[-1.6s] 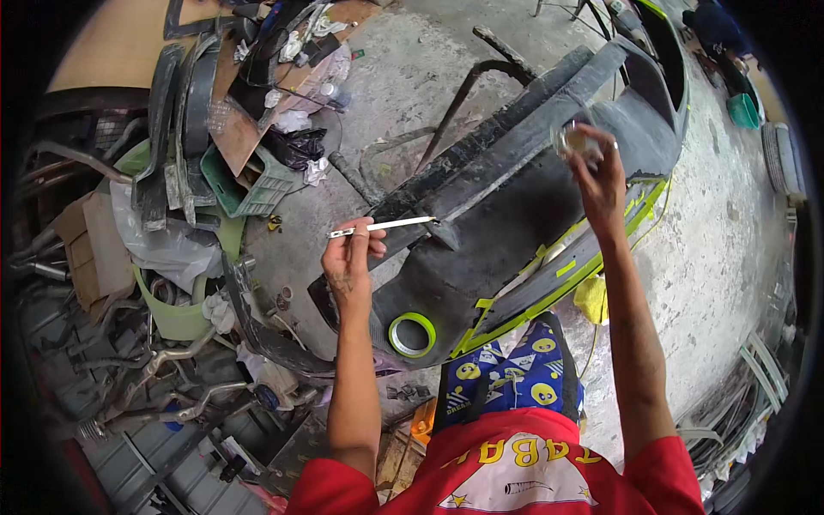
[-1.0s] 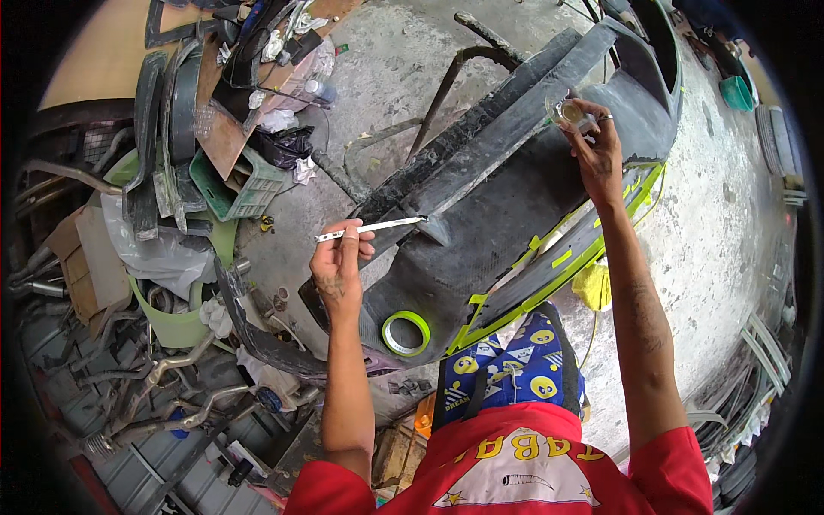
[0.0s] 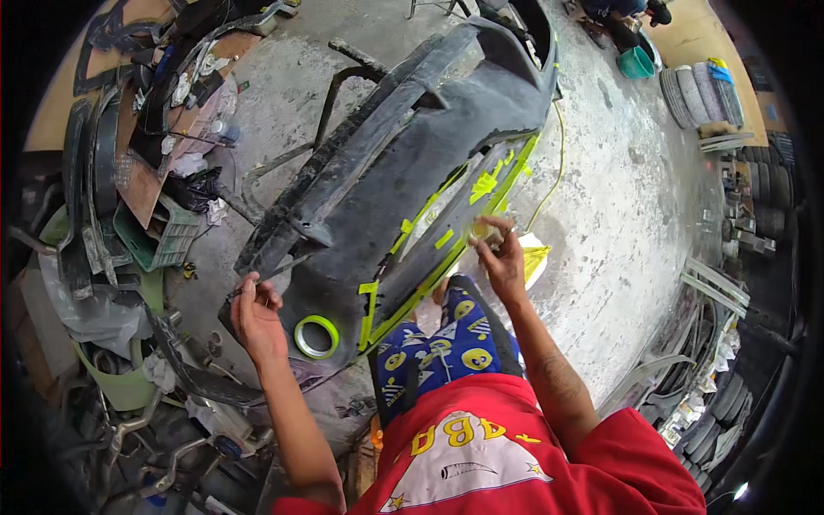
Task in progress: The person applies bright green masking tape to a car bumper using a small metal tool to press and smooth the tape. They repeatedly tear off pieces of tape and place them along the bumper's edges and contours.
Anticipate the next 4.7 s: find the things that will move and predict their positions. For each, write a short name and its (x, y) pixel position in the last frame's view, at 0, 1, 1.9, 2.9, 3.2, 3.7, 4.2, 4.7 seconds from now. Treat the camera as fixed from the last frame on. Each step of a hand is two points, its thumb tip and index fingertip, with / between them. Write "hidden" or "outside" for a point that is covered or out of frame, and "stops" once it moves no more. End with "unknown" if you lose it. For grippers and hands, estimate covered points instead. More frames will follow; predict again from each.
thin flat metal tool: (279, 270) (301, 418) hidden (257, 280) stops
roll of bright green masking tape: (315, 336) (315, 336) (312, 338) (438, 355) (438, 356) (415, 385) (392, 396) (436, 379)
left hand: (243, 284)/(251, 275) (288, 429)/(285, 414) (230, 408)/(228, 397) (278, 262)/(283, 256) (278, 266)/(282, 259) (399, 396)/(394, 384) (341, 385)/(343, 383) (420, 406)/(411, 410)
right hand: (473, 242)/(483, 220) (473, 226)/(474, 203) (354, 344)/(336, 334) (443, 373)/(446, 363) (441, 374)/(445, 361) (420, 404)/(424, 386) (418, 413)/(414, 401) (443, 391)/(454, 383)

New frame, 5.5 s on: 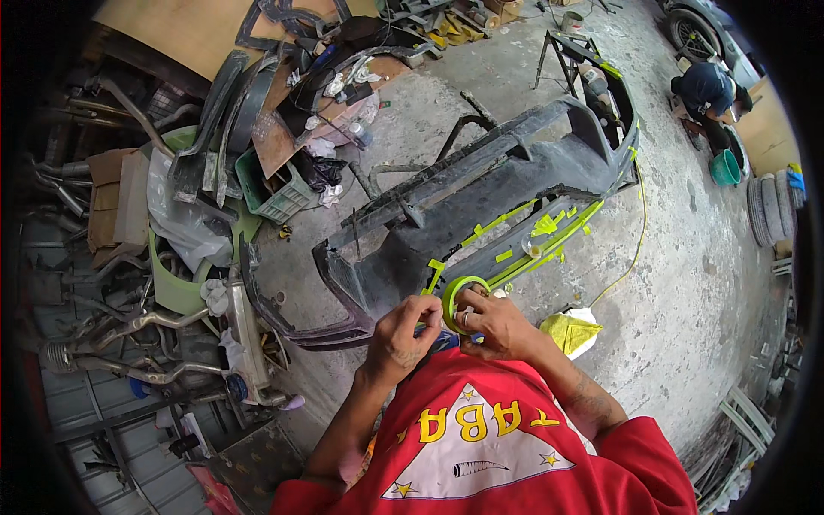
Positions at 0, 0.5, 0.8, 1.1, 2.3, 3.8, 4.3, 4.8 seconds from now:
roll of bright green masking tape: (467, 304) (469, 310) (476, 302) (486, 299) (562, 318) (536, 167) (543, 165) (543, 165)
short strip of green tape: hidden hidden (446, 306) (451, 309) (284, 323) (358, 291) (392, 245) (401, 204)
left hand: (435, 316)/(433, 302) (439, 315)/(436, 312) (441, 311)/(435, 302) (456, 310)/(446, 297) (275, 328)/(275, 327) (347, 296)/(348, 297) (384, 248)/(382, 251) (393, 205)/(390, 208)
right hand: (467, 347)/(456, 321) (472, 349)/(465, 326) (473, 332)/(477, 315) (477, 327)/(480, 309) (558, 348)/(567, 341) (527, 188)/(527, 168) (442, 303)/(445, 289) (439, 210)/(441, 202)

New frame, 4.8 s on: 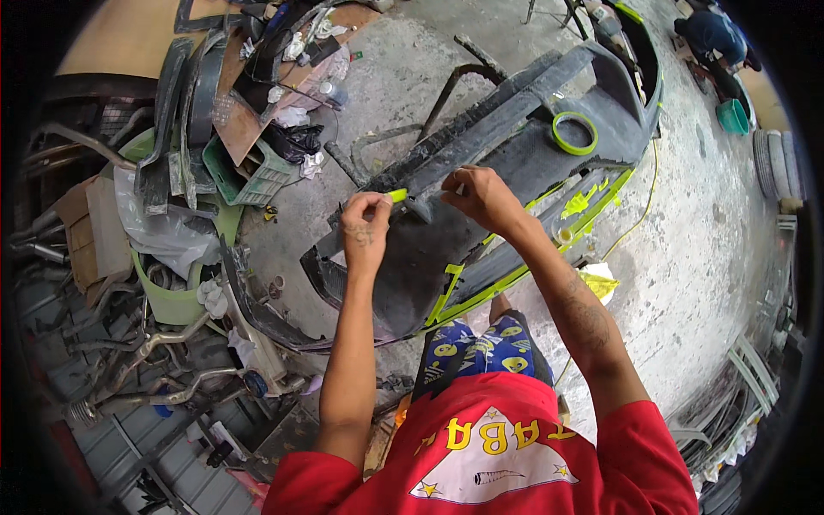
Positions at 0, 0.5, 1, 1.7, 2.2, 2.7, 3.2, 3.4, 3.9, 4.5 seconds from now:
short strip of green tape: (397, 196) (427, 258) (418, 222) (412, 202) stops
left hand: (388, 199)/(384, 202) (417, 260)/(418, 262) (403, 222)/(393, 222) (403, 200)/(396, 204) (403, 199)/(395, 204) (403, 198)/(393, 202) (402, 196)/(392, 205) (401, 194)/(393, 202) (390, 189)/(381, 198) (367, 225)/(362, 228)
right hand: (447, 198)/(447, 186) (438, 258)/(438, 261) (430, 220)/(432, 224) (431, 227)/(432, 208) (418, 225)/(419, 209) stops

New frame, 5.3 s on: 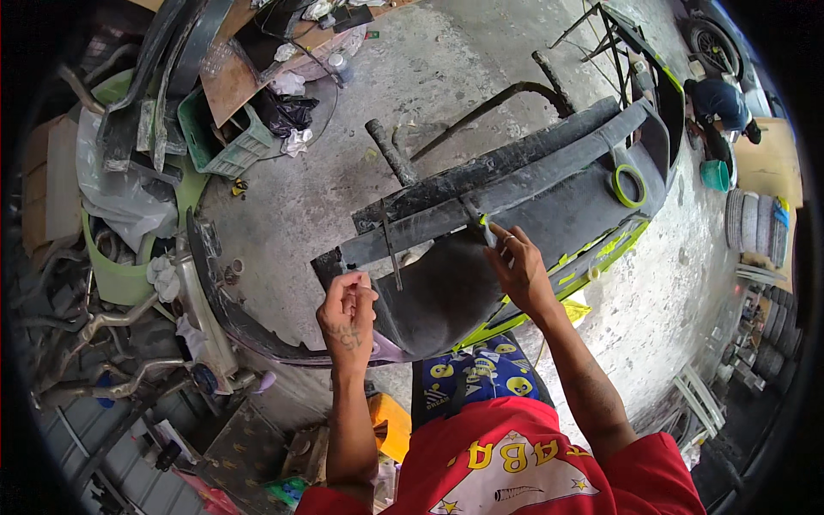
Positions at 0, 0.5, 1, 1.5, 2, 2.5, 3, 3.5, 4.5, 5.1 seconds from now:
thin flat metal tool: (390, 246) (390, 246) (390, 246) (388, 239) (383, 236) (367, 274) (340, 342) (341, 306) (402, 223) (403, 208)
small clear plastic cup: (594, 273) (594, 273) (594, 273) (594, 273) (594, 273) (590, 273) (593, 311) (485, 291) (465, 252) (481, 248)
left hand: (366, 283)/(364, 279) (381, 282)/(378, 276) (381, 278)/(382, 279) (396, 276)/(391, 284) (392, 270)/(388, 283) (432, 328)/(419, 325) (327, 384)/(322, 369) (270, 295)/(298, 288) (369, 195)/(387, 206) (355, 180)/(378, 192)
right hand: (490, 251)/(491, 226) (490, 247)/(492, 221) (494, 251)/(495, 225) (626, 216)/(631, 197) (613, 284)/(625, 264) (570, 278)/(584, 264) (569, 309)/(581, 290) (472, 283)/(493, 260) (459, 259)/(483, 241) (471, 251)/(495, 235)

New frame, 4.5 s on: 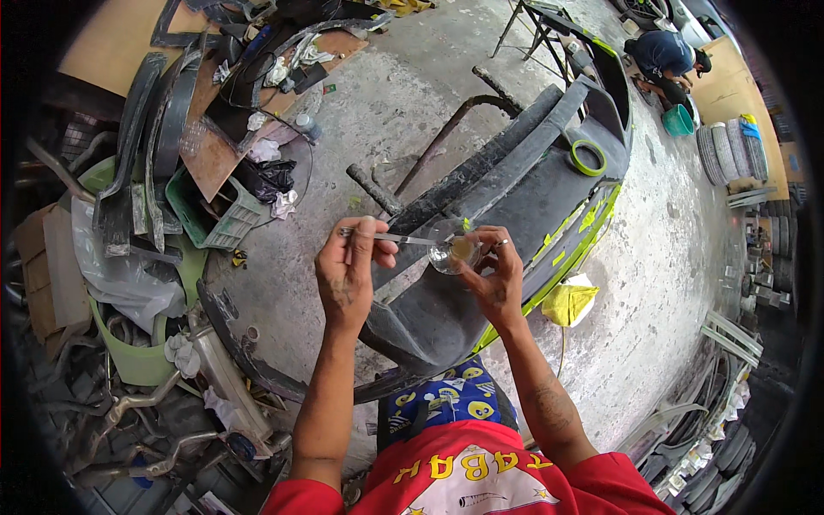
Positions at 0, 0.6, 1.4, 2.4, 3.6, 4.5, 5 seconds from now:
thin flat metal tool: (397, 238) (395, 228) (423, 214) (431, 214) (433, 241) (411, 237) (415, 230)
small clear plastic cup: (453, 246) (466, 241) (508, 245) (513, 248) (486, 249) (509, 238) (493, 223)
left hand: (365, 220)/(382, 228) (351, 213)/(372, 220) (398, 199)/(412, 208) (415, 199)/(425, 209) (392, 225)/(412, 234) (395, 239)/(401, 239) (402, 230)/(407, 230)
right hand: (453, 261)/(470, 241) (462, 252)/(479, 233) (504, 254)/(515, 235) (513, 261)/(525, 240) (486, 261)/(501, 241) (508, 249)/(517, 235) (497, 229)/(507, 219)

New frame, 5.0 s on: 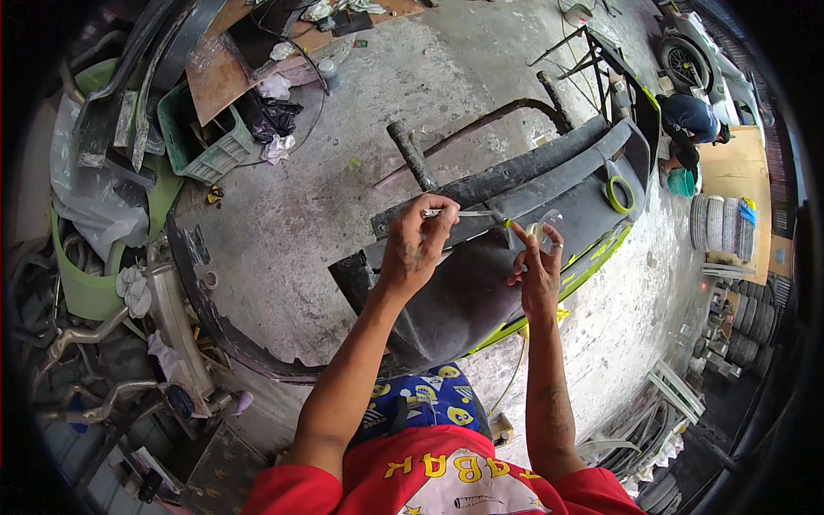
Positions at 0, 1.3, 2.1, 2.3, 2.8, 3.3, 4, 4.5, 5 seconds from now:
thin flat metal tool: (461, 214) (478, 220) (472, 215) (477, 217) (482, 220) (445, 230) (316, 329) (415, 407) (387, 457)
small clear plastic cup: (545, 232) (543, 229) (541, 228) (541, 228) (541, 230) (553, 244) (489, 349) (549, 356) (525, 365)
left hand: (452, 210)/(451, 212) (474, 219)/(472, 217) (465, 215)/(464, 213) (471, 217)/(471, 215) (473, 219)/(473, 217) (429, 232)/(433, 226) (270, 338)/(285, 329) (379, 421)/(388, 412) (365, 469)/(365, 455)
right hand: (533, 237)/(540, 228) (531, 234)/(539, 226) (529, 235)/(538, 227) (529, 236)/(537, 227) (528, 236)/(538, 227) (539, 253)/(549, 241) (476, 363)/(488, 341) (541, 368)/(549, 347) (517, 379)/(523, 356)

